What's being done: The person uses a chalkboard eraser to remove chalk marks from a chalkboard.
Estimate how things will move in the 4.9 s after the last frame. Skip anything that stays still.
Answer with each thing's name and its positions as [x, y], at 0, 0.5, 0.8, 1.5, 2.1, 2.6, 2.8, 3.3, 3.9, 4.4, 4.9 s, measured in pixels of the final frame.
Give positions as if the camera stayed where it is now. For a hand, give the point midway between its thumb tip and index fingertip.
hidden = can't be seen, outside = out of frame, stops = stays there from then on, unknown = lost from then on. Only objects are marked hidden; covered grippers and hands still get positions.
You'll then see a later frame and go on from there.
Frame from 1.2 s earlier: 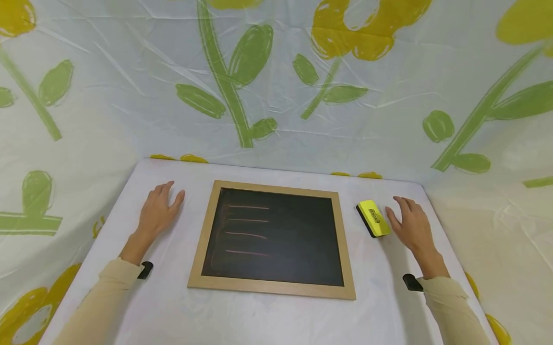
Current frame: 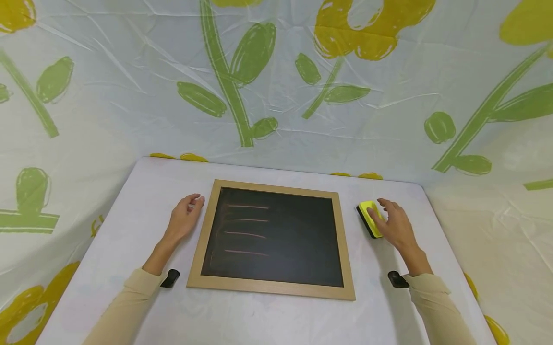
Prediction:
yellow chalkboard eraser: [372, 219] [372, 217] [372, 217] [369, 213] [362, 206] [352, 202] [345, 200] [330, 198] [311, 197] [297, 201] [288, 206]
left hand: [209, 197] [215, 200] [217, 203] stops
right hand: [383, 206] [378, 211] [379, 213] [379, 212] [372, 205] [361, 201] [356, 199] [339, 198] [319, 198] [304, 201] [294, 207]

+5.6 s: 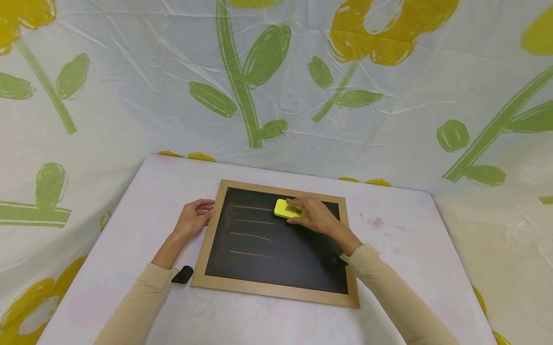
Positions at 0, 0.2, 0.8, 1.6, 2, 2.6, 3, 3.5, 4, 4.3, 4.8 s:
yellow chalkboard eraser: [290, 210] [289, 209] [280, 208] [262, 205] [252, 204] [244, 204] [254, 205] [268, 206] [281, 208] [287, 209] [291, 211]
right hand: [296, 211] [294, 210] [286, 208] [268, 206] [258, 206] [251, 205] [260, 207] [274, 207] [287, 209] [292, 211] [297, 212]

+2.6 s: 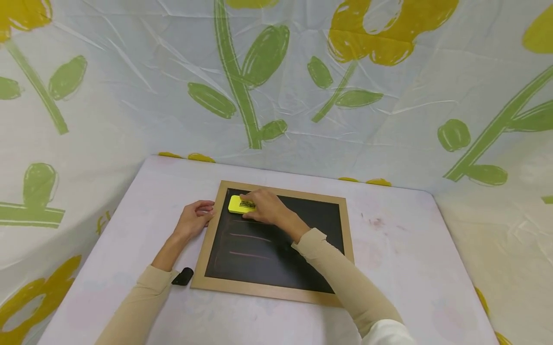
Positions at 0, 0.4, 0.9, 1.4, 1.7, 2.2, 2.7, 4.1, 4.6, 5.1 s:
yellow chalkboard eraser: [244, 205] [253, 206] [267, 207] [281, 209] [286, 211] [290, 212] [293, 219] [283, 223] [271, 221] [260, 220]
right hand: [250, 206] [260, 208] [274, 208] [287, 210] [292, 212] [297, 213] [300, 219] [289, 225] [278, 223] [266, 222]

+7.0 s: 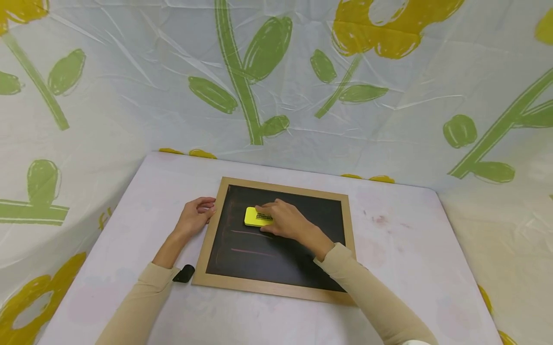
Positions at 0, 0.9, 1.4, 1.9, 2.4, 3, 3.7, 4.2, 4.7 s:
yellow chalkboard eraser: [261, 218] [284, 221] [291, 223] [292, 226] [294, 231] [290, 240] [287, 239] [283, 236] [275, 234]
right hand: [267, 219] [290, 223] [298, 225] [298, 227] [300, 234] [296, 243] [294, 241] [289, 239] [281, 236]

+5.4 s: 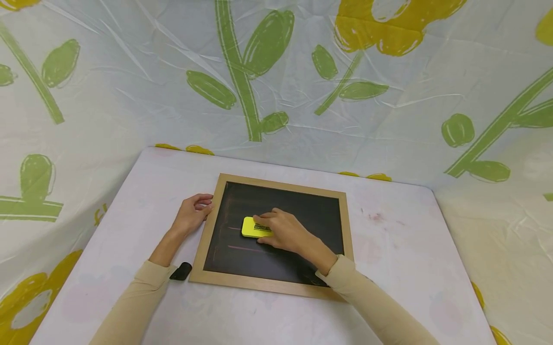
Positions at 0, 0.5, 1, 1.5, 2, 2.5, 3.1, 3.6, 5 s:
yellow chalkboard eraser: [258, 228] [245, 227] [236, 227] [242, 228] [258, 230] [275, 233] [287, 236] [290, 237] [294, 259]
right hand: [264, 230] [251, 229] [242, 229] [249, 229] [265, 232] [281, 235] [293, 239] [295, 241] [298, 261]

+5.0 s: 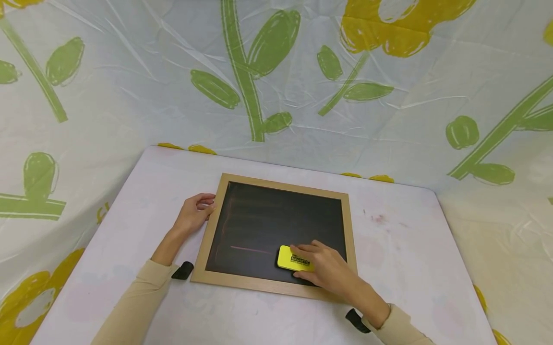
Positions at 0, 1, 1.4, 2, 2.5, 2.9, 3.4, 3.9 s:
yellow chalkboard eraser: [296, 260] [279, 252] [270, 250] [254, 248] [240, 247] [241, 246] [256, 248] [275, 251]
right hand: [301, 262] [284, 254] [276, 252] [260, 250] [245, 249] [247, 249] [263, 250] [281, 254]

